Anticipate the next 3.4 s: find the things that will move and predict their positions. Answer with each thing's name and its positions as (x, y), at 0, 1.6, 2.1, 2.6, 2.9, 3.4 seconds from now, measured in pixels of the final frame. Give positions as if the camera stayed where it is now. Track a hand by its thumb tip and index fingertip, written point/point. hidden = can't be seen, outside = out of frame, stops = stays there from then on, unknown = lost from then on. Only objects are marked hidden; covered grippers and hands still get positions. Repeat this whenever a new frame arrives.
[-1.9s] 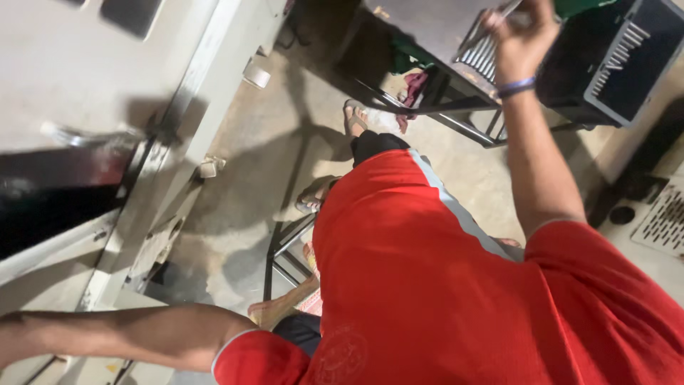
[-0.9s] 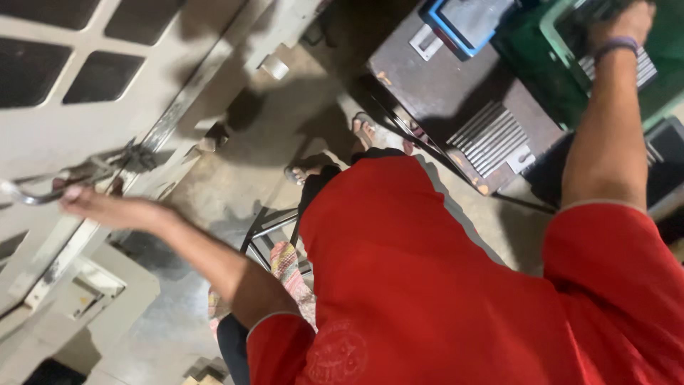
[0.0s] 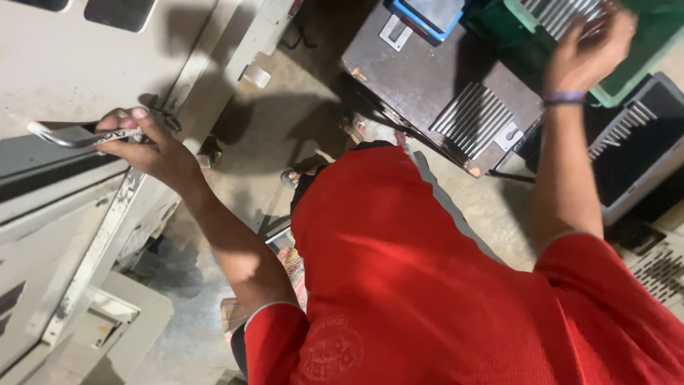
cream sliding machine door with windows: (85, 48) outside outside stops
short steel rod: hidden (439, 90) (408, 90) (382, 105) (322, 113) (129, 152)
short steel rod: hidden hidden hidden hidden (59, 73) (86, 169)
left hand: (138, 112)/(112, 114) (197, 40)/(177, 9) unknown
right hand: (582, 28)/(598, 12) (416, 104)/(433, 95) (398, 92)/(403, 90) (389, 115)/(386, 105) (340, 121)/(324, 104) (169, 164)/(139, 150)

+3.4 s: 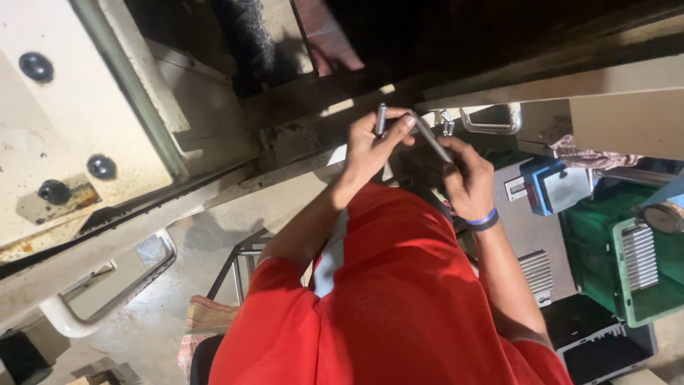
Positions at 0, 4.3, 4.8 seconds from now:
cream sliding machine door with windows: (577, 81) (606, 37) (514, 58)
short steel rod: (381, 121) (382, 152) (100, 301)
left hand: (408, 121)/(409, 111) (404, 155)/(403, 156) (111, 285)/(126, 279)
right hand: (454, 169)/(445, 144) (539, 73)/(559, 68) (459, 69)/(482, 68)

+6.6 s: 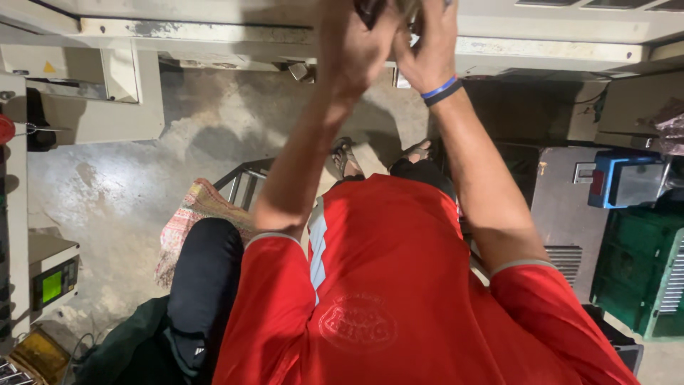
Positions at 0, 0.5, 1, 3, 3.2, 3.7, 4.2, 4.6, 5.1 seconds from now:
cream sliding machine door with windows: (556, 18) (554, 14) (563, 12) outside stops
cream sliding machine door with windows: (214, 11) (224, 5) outside outside stops
short steel rod: (273, 79) (407, 19) (413, 59) hidden hidden hidden hidden hidden hidden
left hand: outside (434, 11)/(413, 1) (428, 61)/(411, 25) (377, 175)/(367, 169) (382, 177)/(371, 171) (370, 187)/(361, 189) (335, 163)/(326, 157) (320, 155)/(313, 147) (310, 123)/(307, 114)
right hand: (399, 22)/outside (374, 35)/(384, 31) (428, 68)/(429, 51) outside (666, 248)/(676, 249) (584, 226)/(600, 223) (575, 214)/(590, 211) (575, 205)/(583, 204) (574, 206)/(575, 206)

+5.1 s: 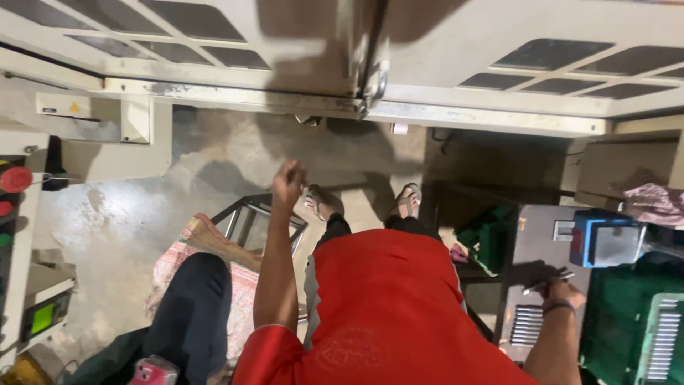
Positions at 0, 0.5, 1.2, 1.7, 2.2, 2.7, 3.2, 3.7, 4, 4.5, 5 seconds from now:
cream sliding machine door with windows: (534, 48) (534, 48) (534, 34) outside outside outside outside (546, 5) stops
cream sliding machine door with windows: (198, 37) (198, 37) (182, 44) (157, 13) (148, 6) outside stops
short steel rod: (548, 281) (524, 263) (393, 132) (375, 99) (377, 100) (377, 100) (377, 96) (376, 103) stops
left hand: (304, 168)/(302, 159) (370, 84)/(308, 43) (365, 74)/(346, 64) (363, 62)/(346, 73) (364, 65)/(350, 73) (359, 67)/(346, 64) stops
right hand: (552, 260)/(554, 260) (518, 243)/(515, 246) (373, 117)/(370, 82) (359, 99)/(342, 76) (362, 100)/(347, 60) (357, 100)/(348, 55) (361, 96)/(346, 62) (360, 101)/(347, 57) stops

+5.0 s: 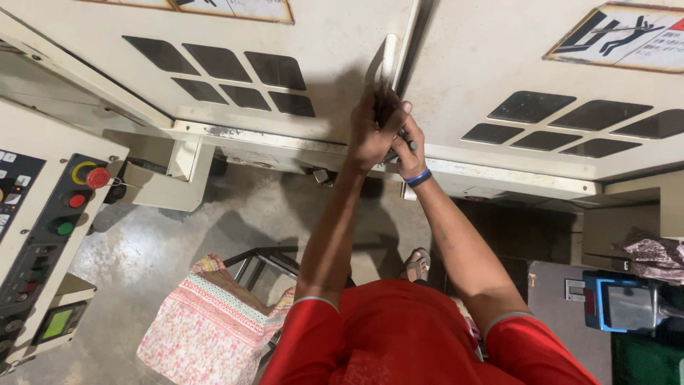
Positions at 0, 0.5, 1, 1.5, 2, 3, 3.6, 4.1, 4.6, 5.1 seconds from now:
cream sliding machine door with windows: (547, 81) (547, 82) (547, 81) (548, 82) (549, 82) (566, 76) (565, 76) (532, 73) (556, 79) (558, 74)
cream sliding machine door with windows: (231, 52) (231, 54) (231, 52) (230, 50) (230, 51) (222, 49) (215, 41) (213, 37) (187, 9) (185, 3)
short steel rod: (408, 141) (407, 142) (408, 141) (407, 142) (408, 142) (414, 139) (412, 139) (396, 145) stops
left hand: (406, 104)/(393, 105) (405, 105)/(393, 105) (405, 105)/(392, 105) (405, 106)/(391, 106) (406, 105)/(391, 105) (398, 101)/(386, 102) (393, 96)/(379, 99) (393, 107)/(384, 99) (390, 113)/(383, 101) (389, 111)/(383, 99)
right hand: (395, 136)/(390, 101) (395, 138)/(390, 102) (394, 137)/(388, 104) (393, 137)/(390, 104) (393, 138)/(390, 104) (397, 133)/(397, 128) (397, 131)/(401, 128) (382, 128)/(383, 114) (382, 125)/(384, 120) (384, 121)/(386, 119)

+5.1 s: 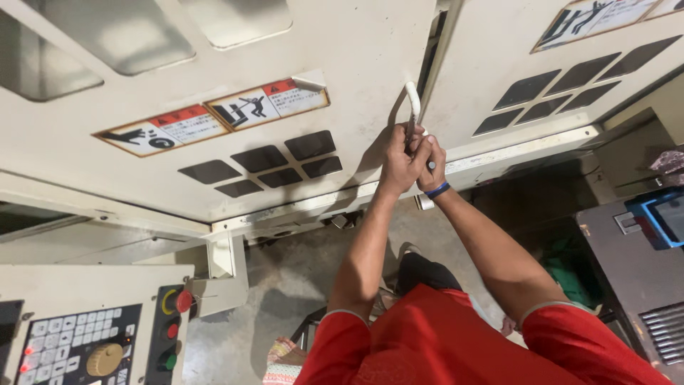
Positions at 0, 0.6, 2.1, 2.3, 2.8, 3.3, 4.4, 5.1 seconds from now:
cream sliding machine door with windows: (550, 62) (525, 69) (526, 73) (521, 79) (519, 84) (494, 80) (493, 86) (489, 90)
short steel rod: (431, 165) (424, 161) (427, 163) (426, 163) (426, 162) (413, 159) (418, 161) (418, 162)
left hand: (430, 139)/(419, 131) (423, 137)/(411, 127) (428, 141)/(416, 127) (429, 141)/(416, 127) (430, 143)/(417, 126) (413, 140)/(401, 124) (420, 140)/(405, 123) (420, 142)/(405, 123)
right hand: (419, 148)/(416, 146) (414, 143)/(409, 142) (416, 145)/(414, 141) (415, 146)/(414, 141) (416, 145)/(415, 141) (404, 141)/(400, 138) (407, 145)/(406, 140) (409, 144)/(406, 140)

